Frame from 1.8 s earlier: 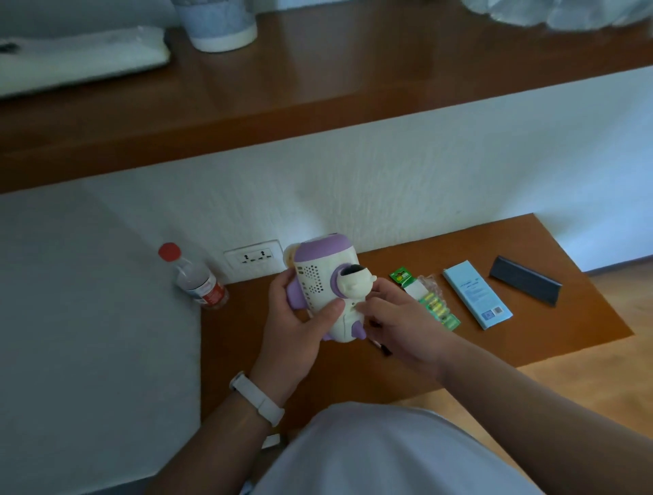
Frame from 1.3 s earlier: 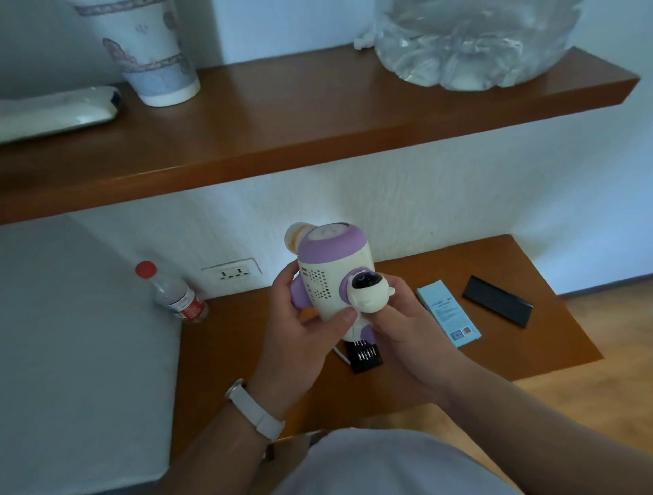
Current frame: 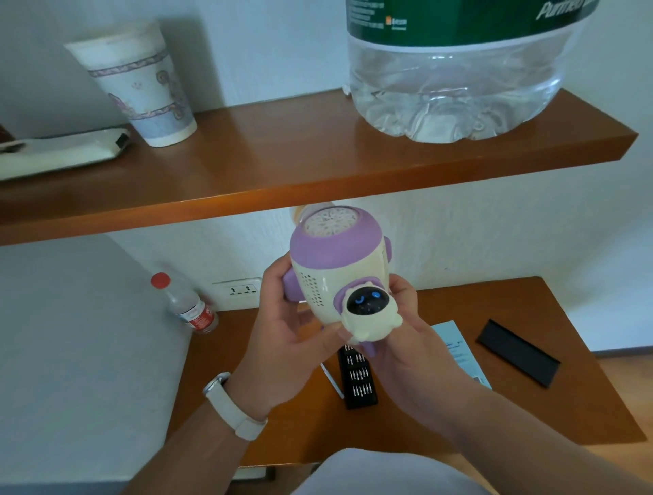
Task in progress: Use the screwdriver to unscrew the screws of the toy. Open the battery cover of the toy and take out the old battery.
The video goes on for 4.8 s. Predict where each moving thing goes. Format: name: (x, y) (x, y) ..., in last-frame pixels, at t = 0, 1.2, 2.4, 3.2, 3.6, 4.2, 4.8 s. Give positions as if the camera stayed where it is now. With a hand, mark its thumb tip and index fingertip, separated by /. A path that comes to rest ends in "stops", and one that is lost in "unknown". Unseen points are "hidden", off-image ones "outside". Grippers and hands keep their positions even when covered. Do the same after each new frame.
white and purple toy bubble gun: (340, 274) (333, 290) (311, 304) (322, 305) (319, 298) (316, 293) (320, 305)
small white battery cover with purple fin: (364, 347) (370, 366) (337, 378) (348, 367) (347, 358) (345, 349) (321, 411)
left hand: (357, 317)/(312, 248) (354, 338)/(301, 275) (326, 352)/(286, 285) (346, 349)/(290, 288) (341, 339)/(290, 285) (333, 337)/(290, 281) (334, 328)/(300, 298)
right hand: (343, 326)/(357, 276) (345, 352)/(335, 296) (301, 314)/(287, 311) (338, 335)/(312, 323) (342, 316)/(312, 307) (336, 315)/(315, 304) (337, 320)/(309, 303)

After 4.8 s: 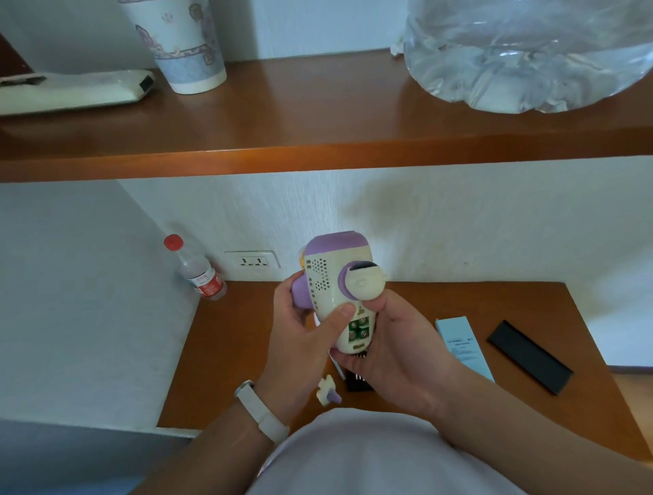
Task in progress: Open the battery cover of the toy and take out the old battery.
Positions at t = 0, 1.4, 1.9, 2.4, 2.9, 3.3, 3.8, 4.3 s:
white and purple toy bubble gun: (338, 284) (289, 280) (290, 272) (268, 264) (262, 266) (284, 268) (300, 276) (309, 294)
bunch of old green batteries: (358, 329) (297, 332) (290, 332) (284, 332) (291, 339) (296, 336) (290, 334) hidden
left hand: (351, 309)/(317, 274) (308, 294)/(271, 264) (304, 302)/(273, 255) (285, 289)/(250, 246) (283, 284)/(244, 246) (297, 300)/(263, 256) (301, 313)/(277, 265) (301, 329)/(292, 274)
right hand: (355, 301)/(326, 281) (308, 293)/(290, 302) (296, 285)/(272, 278) (279, 293)/(260, 288) (288, 313)/(269, 314) (290, 300)/(272, 296) (301, 285)/(276, 280) (284, 295)/(270, 289)

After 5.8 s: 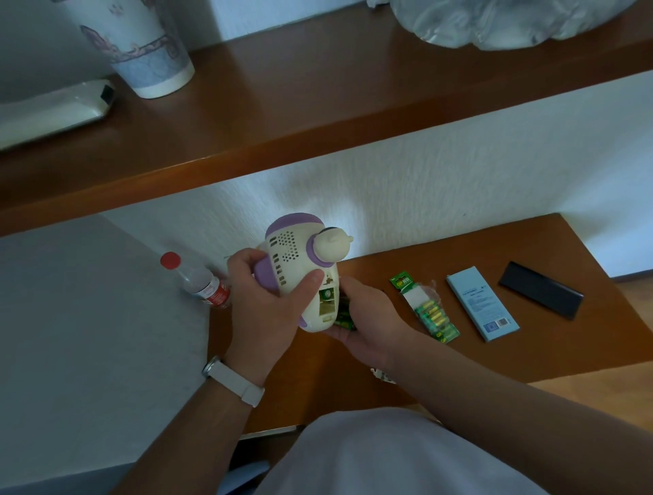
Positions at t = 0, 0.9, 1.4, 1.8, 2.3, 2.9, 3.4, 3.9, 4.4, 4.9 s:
white and purple toy bubble gun: (302, 265) (323, 247) (318, 249) (327, 252) (329, 262) (316, 270) (296, 268) (298, 281) (307, 294) (303, 316)
bunch of old green batteries: (345, 314) (340, 313) (340, 314) (340, 315) (340, 316) (339, 316) (334, 313) (342, 316) (351, 327) (338, 332)
left hand: (319, 275)/(268, 250) (347, 269)/(314, 216) (340, 274)/(317, 214) (349, 278)/(327, 228) (338, 316)/(328, 238) (329, 317)/(308, 245) (308, 324)/(279, 246) (310, 343)/(282, 259) (315, 320)/(285, 283) (302, 348)/(289, 313)
right hand: (330, 282)/(313, 285) (338, 259)/(313, 259) (326, 274)/(305, 269) (326, 270)/(306, 267) (332, 256)/(301, 260) (329, 279)/(309, 280) (321, 284)/(306, 286) (324, 286)/(312, 289) (333, 300)/(322, 301) (323, 312)/(313, 309)

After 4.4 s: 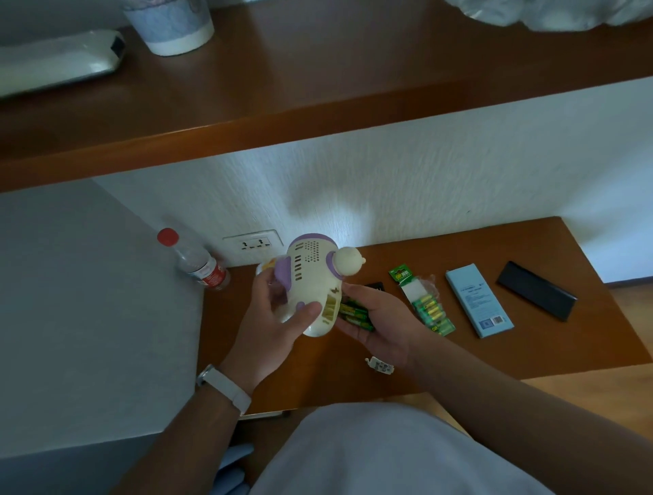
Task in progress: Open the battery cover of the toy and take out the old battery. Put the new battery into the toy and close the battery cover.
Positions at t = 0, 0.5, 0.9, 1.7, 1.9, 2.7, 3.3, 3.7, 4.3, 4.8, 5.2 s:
white and purple toy bubble gun: (310, 280) (303, 302) (294, 316) (290, 325) (286, 324) (290, 319) (284, 321) (279, 312) stops
bunch of old green batteries: (356, 314) (341, 319) (330, 327) (323, 339) (316, 340) (323, 338) (333, 328) (390, 322) (562, 316) (592, 310) (598, 311)
left hand: (322, 305)/(292, 266) (305, 333)/(291, 298) (294, 349)/(274, 304) (279, 352)/(268, 310) (280, 338)/(263, 311) (279, 334)/(267, 307) (276, 326)/(266, 286) (350, 322)/(347, 290) (490, 317)/(482, 286) (505, 294)/(478, 282) (504, 294)/(464, 268)
right hand: (339, 286)/(327, 286) (327, 298)/(316, 295) (319, 307)/(314, 315) (318, 327)/(309, 323) (310, 328)/(303, 325) (316, 325)/(309, 320) (324, 311)/(319, 306) (382, 302)/(376, 297) (554, 296)/(539, 294) (582, 293)/(571, 290) (589, 293)/(575, 290)

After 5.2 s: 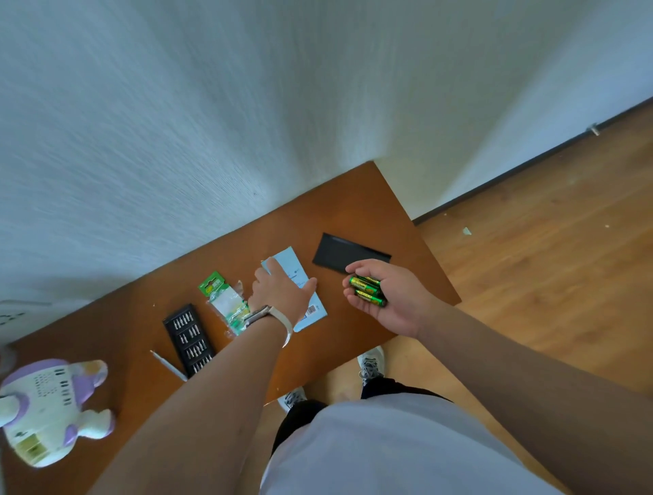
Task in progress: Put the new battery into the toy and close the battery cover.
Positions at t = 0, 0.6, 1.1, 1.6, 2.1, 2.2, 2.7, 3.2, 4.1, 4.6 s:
bunch of old green batteries: (367, 290) (359, 289) (331, 284) (350, 289) (353, 302) (353, 306) (356, 312) (348, 308) (332, 327) (334, 342)
light blue cardboard box: (297, 286) (295, 272) (288, 270) (303, 310) (316, 334) (316, 339) (320, 345) (315, 342) (305, 365) (309, 379)
left hand: (312, 276)/(268, 259) (313, 274)/(276, 239) (311, 296)/(270, 251) (275, 247)/(273, 228) (289, 259)/(296, 268) (289, 265)/(297, 276) (288, 278)/(305, 284) (282, 280)/(296, 289) (265, 307)/(289, 299) (257, 321)/(283, 319)
right hand: (357, 272)/(346, 272) (346, 267)/(334, 267) (305, 258)/(293, 261) (317, 271)/(305, 273) (318, 292)/(308, 294) (315, 297)/(309, 303) (318, 305)/(306, 308) (310, 301)/(303, 306) (295, 321)/(287, 327) (293, 340)/(288, 344)

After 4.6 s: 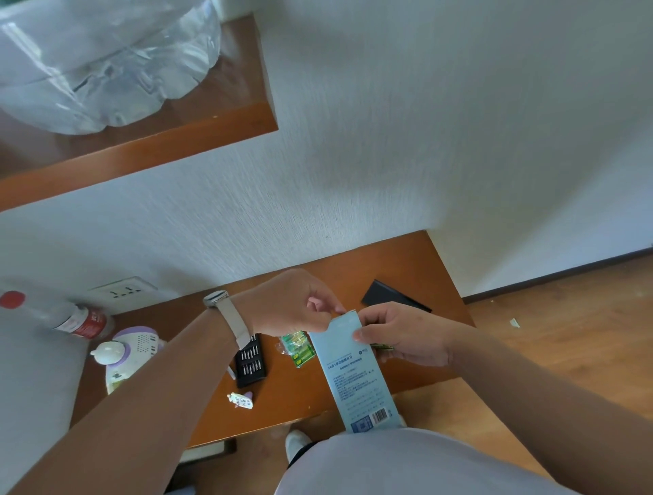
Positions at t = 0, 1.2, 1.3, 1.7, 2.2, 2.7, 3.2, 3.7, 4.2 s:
bunch of old green batteries: (381, 347) (398, 339) (399, 338) (408, 334) (413, 309) (412, 302) (391, 311) (390, 302) (393, 297)
light blue cardboard box: (355, 374) (364, 358) (365, 357) (372, 352) (349, 331) (336, 351) (343, 365) (344, 361) (349, 351)
left hand: (328, 313)/(347, 317) (348, 314)/(350, 295) (357, 319)/(350, 293) (376, 322)/(358, 307) (359, 308)/(348, 279) (359, 327)/(356, 302) (375, 330)/(371, 315) (379, 325)/(372, 308) (383, 318)/(370, 300)
right hand: (351, 335)/(344, 342) (363, 324)/(352, 325) (366, 324)/(354, 325) (375, 318)/(362, 319) (399, 298)/(388, 288) (401, 288)/(391, 286) (378, 307)/(379, 312) (371, 306)/(378, 309) (372, 305)/(373, 306)

